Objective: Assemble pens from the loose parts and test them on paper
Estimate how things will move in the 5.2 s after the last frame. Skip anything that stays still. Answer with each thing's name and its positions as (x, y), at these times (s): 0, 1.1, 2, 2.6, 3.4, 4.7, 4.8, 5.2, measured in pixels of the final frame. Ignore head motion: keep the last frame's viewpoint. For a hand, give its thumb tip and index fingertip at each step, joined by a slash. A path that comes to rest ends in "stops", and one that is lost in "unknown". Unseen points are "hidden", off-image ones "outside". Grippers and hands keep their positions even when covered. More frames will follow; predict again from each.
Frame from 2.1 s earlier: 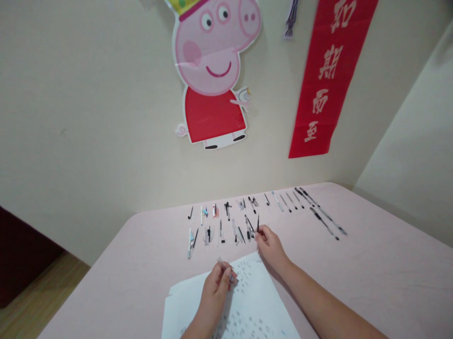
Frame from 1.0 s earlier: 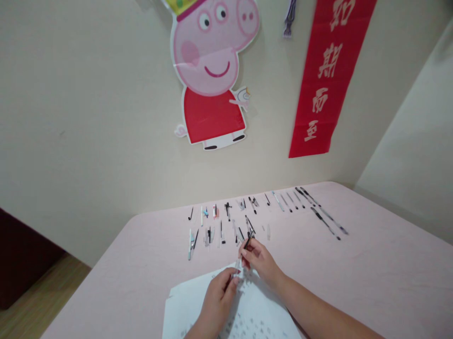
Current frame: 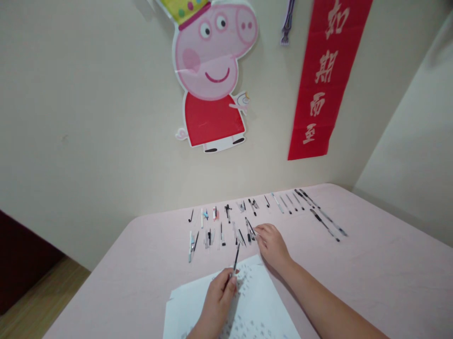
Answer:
translucent pen front section: (269, 232) (269, 232) (269, 232) (269, 232) (269, 232) (259, 231) (257, 232) (254, 235)
right hand: (258, 236)/(251, 232) (266, 235)/(263, 238) (251, 237)/(250, 237) (249, 240)/(248, 240) (249, 240)/(247, 239) (258, 231)/(257, 230) (256, 234)/(256, 233) (254, 237)/(253, 237)

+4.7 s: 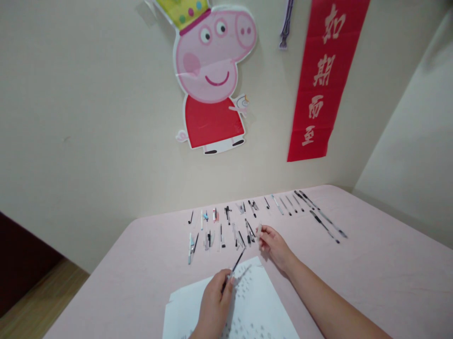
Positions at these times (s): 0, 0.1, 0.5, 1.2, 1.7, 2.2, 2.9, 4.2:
translucent pen front section: (259, 233) (257, 234) (253, 237) (245, 249) (243, 253) (241, 255) (241, 258) (241, 260)
right hand: (258, 233)/(257, 232) (256, 235)/(255, 235) (253, 239)/(253, 239) (243, 253)/(243, 252) (240, 259)/(242, 257) (245, 250)/(238, 246) (244, 250)/(242, 254) (244, 251)/(240, 256)

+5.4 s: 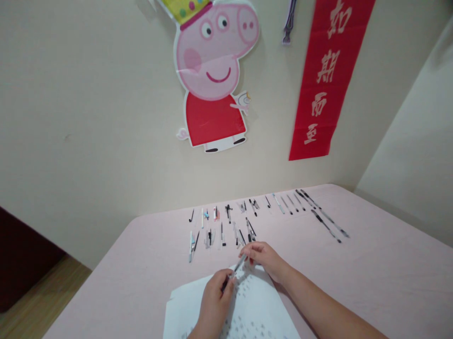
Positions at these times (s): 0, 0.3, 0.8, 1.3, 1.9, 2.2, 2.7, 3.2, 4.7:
clear click-pen barrel: (231, 275) (231, 274) (231, 274) (232, 274) (230, 266) (234, 266) (242, 267) (264, 254) (269, 277)
translucent pen front section: (241, 260) (242, 259) (241, 260) (240, 262) (233, 250) (236, 256) (238, 283) (254, 266) (259, 284)
left hand: (233, 277)/(236, 278) (233, 277)/(236, 278) (234, 278)/(237, 279) (233, 279)/(237, 276) (232, 273)/(234, 275) (236, 277)/(237, 277) (233, 275)/(240, 277) (230, 271)/(236, 274) (237, 298)/(251, 297)
right hand: (243, 251)/(241, 257) (244, 250)/(237, 252) (244, 250)/(236, 253) (242, 250)/(237, 257) (245, 252)/(239, 245) (242, 262)/(231, 247) (248, 260)/(239, 249) (247, 267)/(245, 275) (259, 289)/(256, 292)

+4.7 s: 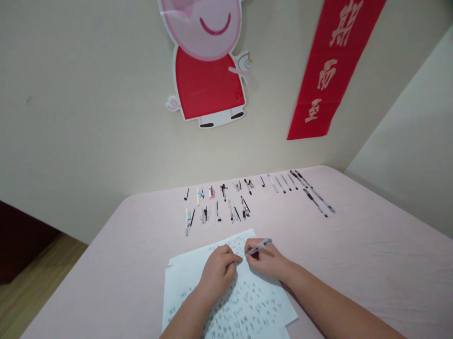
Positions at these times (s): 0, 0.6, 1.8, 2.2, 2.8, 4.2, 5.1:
clear click-pen barrel: (261, 246) (262, 245) (265, 247) (277, 232) (289, 211) (306, 202) (310, 206)
translucent pen front section: (251, 252) (252, 252) (251, 238) (266, 220) hidden (300, 196) (301, 196)
right hand: (251, 256)/(248, 259) (252, 256)/(249, 259) (248, 241)/(242, 233) (263, 222)/(260, 221) (284, 209)/(292, 196) (312, 207)/(307, 202) (282, 210)/(273, 204)

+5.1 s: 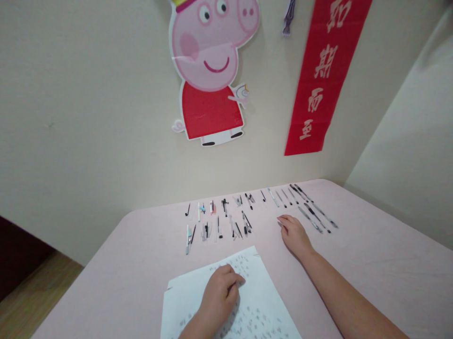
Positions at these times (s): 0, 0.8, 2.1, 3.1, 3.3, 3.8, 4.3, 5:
slim frosted pen barrel: hidden hidden hidden (233, 259) (225, 264) (221, 264) (215, 262) (195, 257)
thin black ink refill: (263, 194) (262, 194) (264, 220) (264, 224) (264, 224) (264, 224) (264, 224) (245, 247)
left hand: (233, 285)/(246, 284) (231, 288)/(245, 284) (231, 288)/(244, 285) (232, 264)/(233, 267) (232, 265)/(233, 262) (225, 258)/(228, 262) (217, 255)/(223, 261) (208, 252)/(209, 251)
right hand: (284, 226)/(275, 219) (262, 206)/(259, 198) (266, 235)/(261, 225) (239, 266)/(233, 255) (237, 270)/(235, 264) (275, 237)/(270, 231) (280, 236)/(277, 236) (257, 245)/(255, 246)

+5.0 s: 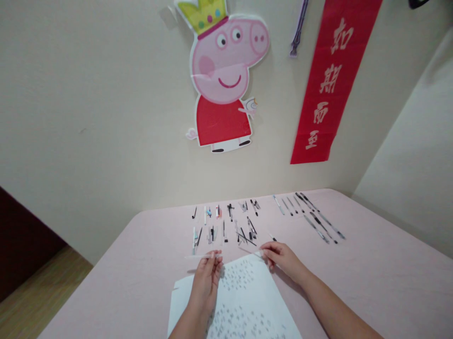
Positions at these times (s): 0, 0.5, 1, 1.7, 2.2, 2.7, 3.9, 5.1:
slim frosted pen barrel: (202, 257) (205, 255) (212, 258) (223, 263) (225, 266) (225, 265) (218, 260) (221, 261)
thin black ink refill: (251, 251) (241, 257) (241, 261) (225, 264) (225, 266) (223, 264) (216, 260) (219, 260)
small black pen end cap: (275, 239) (275, 239) (275, 239) (275, 239) (275, 239) (275, 239) (260, 247) (242, 264)
left hand: (215, 254)/(216, 253) (215, 254)/(216, 253) (226, 257)/(225, 257) (235, 265)/(235, 263) (238, 269)/(239, 267) (237, 267)/(238, 267) (229, 259)/(227, 258) (233, 261)/(233, 260)
right hand: (263, 250)/(260, 251) (257, 262)/(257, 265) (254, 264)/(255, 266) (252, 274)/(244, 264) (247, 277)/(248, 270) (249, 270)/(251, 268) (261, 250)/(258, 251) (245, 267)/(241, 268)

